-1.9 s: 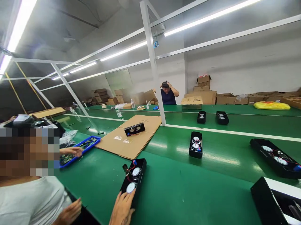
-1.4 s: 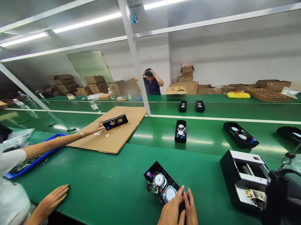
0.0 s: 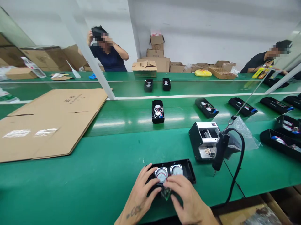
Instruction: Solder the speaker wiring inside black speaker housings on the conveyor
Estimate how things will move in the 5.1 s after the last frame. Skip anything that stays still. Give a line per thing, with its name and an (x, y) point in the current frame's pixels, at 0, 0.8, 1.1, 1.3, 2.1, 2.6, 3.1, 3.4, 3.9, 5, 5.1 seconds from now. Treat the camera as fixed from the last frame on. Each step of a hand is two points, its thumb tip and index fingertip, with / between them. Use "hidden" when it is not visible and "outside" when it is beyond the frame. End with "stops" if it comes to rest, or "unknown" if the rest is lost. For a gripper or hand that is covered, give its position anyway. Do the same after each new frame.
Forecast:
black speaker housing: (169, 176) (170, 177) (170, 177) (170, 177) (172, 170) (169, 165) (168, 164) (169, 163) (168, 163) (171, 176) (171, 176)
left hand: (157, 186)/(160, 180) (156, 189)/(161, 183) (159, 189)/(161, 186) (161, 190)/(163, 185) (164, 189)/(165, 180) (164, 179)/(161, 168) (164, 178)/(156, 170) (165, 178)/(155, 170) (165, 176)/(158, 168) (164, 195)/(162, 190) (165, 194)/(162, 189)
right hand: (174, 196)/(162, 185) (173, 185)/(166, 188) (172, 190)/(165, 190) (170, 195)/(165, 193) (169, 184)/(164, 179) (165, 176)/(161, 165) (165, 175)/(161, 166) (166, 173)/(161, 166) (163, 173)/(166, 166) (207, 165)/(212, 157) (223, 155)/(237, 147)

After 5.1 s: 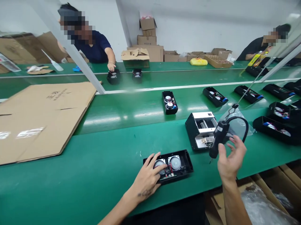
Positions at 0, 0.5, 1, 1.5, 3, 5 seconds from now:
black speaker housing: (168, 167) (167, 166) (172, 162) stops
black corded electric screwdriver: (219, 139) (220, 145) (230, 153) (248, 169) hidden hidden
left hand: (163, 184)/(160, 180) (165, 182)/(158, 179) (171, 177)/(165, 175) (172, 178)/(165, 175) (173, 178)/(166, 176) (171, 178)/(174, 169)
right hand: (219, 144)/(232, 136) (210, 145)/(215, 143) unknown

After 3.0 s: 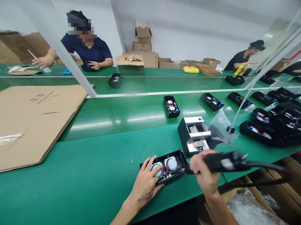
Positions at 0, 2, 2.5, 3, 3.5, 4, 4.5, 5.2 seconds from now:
black corded electric screwdriver: hidden hidden (183, 172) (180, 174) (193, 178) (216, 192) (215, 194) (182, 171)
left hand: (165, 185)/(158, 182) (163, 185)/(166, 174) (163, 186)/(163, 180) (163, 184)/(166, 175) (158, 186)/(160, 178) (157, 189)/(157, 187) (162, 196)/(158, 183) (157, 183)/(160, 180)

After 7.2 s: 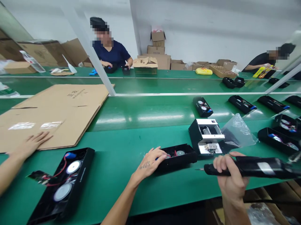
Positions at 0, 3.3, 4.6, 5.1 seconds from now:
black speaker housing: (175, 159) (175, 111) stops
black speaker housing: (65, 185) (160, 175) (175, 174) (175, 175)
black corded electric screwdriver: (245, 167) (218, 145) stops
right hand: (225, 157)/(231, 155) (185, 188)/(171, 163) (179, 182)/(172, 184) (180, 183)/(174, 189)

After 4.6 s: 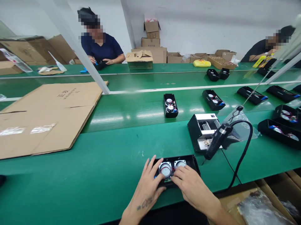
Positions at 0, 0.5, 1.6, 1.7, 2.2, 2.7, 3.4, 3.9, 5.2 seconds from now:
black speaker housing: (175, 171) (175, 173) (173, 160) (173, 160) (172, 159) (171, 159) (171, 159) (173, 159) (174, 156)
black corded electric screwdriver: (218, 141) (218, 141) (218, 141) (218, 141) (218, 141) (218, 141) (218, 141) (218, 141) (224, 147)
left hand: (160, 183)/(165, 176) (164, 186)/(166, 181) (167, 171)/(164, 162) (167, 171)/(163, 164) (165, 170)/(159, 162) (165, 170)/(160, 161) (167, 170)/(161, 163) (167, 169)/(162, 164) (165, 161)/(161, 157)
right hand: (179, 180)/(172, 182) (180, 181)/(174, 187) (172, 170)/(165, 158) (172, 170)/(166, 158) (171, 167)/(166, 158) (170, 164)/(166, 158) (168, 168)/(166, 160) (168, 167)/(166, 159) (217, 143)/(219, 140)

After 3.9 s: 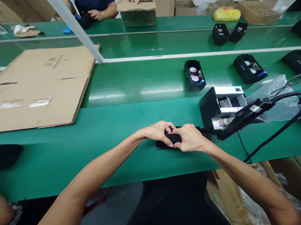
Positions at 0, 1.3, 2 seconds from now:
black corded electric screwdriver: (244, 119) (248, 128) (255, 138)
left hand: (174, 148)/(169, 142) (173, 140)/(168, 136) (173, 146)/(167, 142)
right hand: (175, 145)/(172, 137) (239, 123)/(240, 119) (241, 131)/(249, 130)

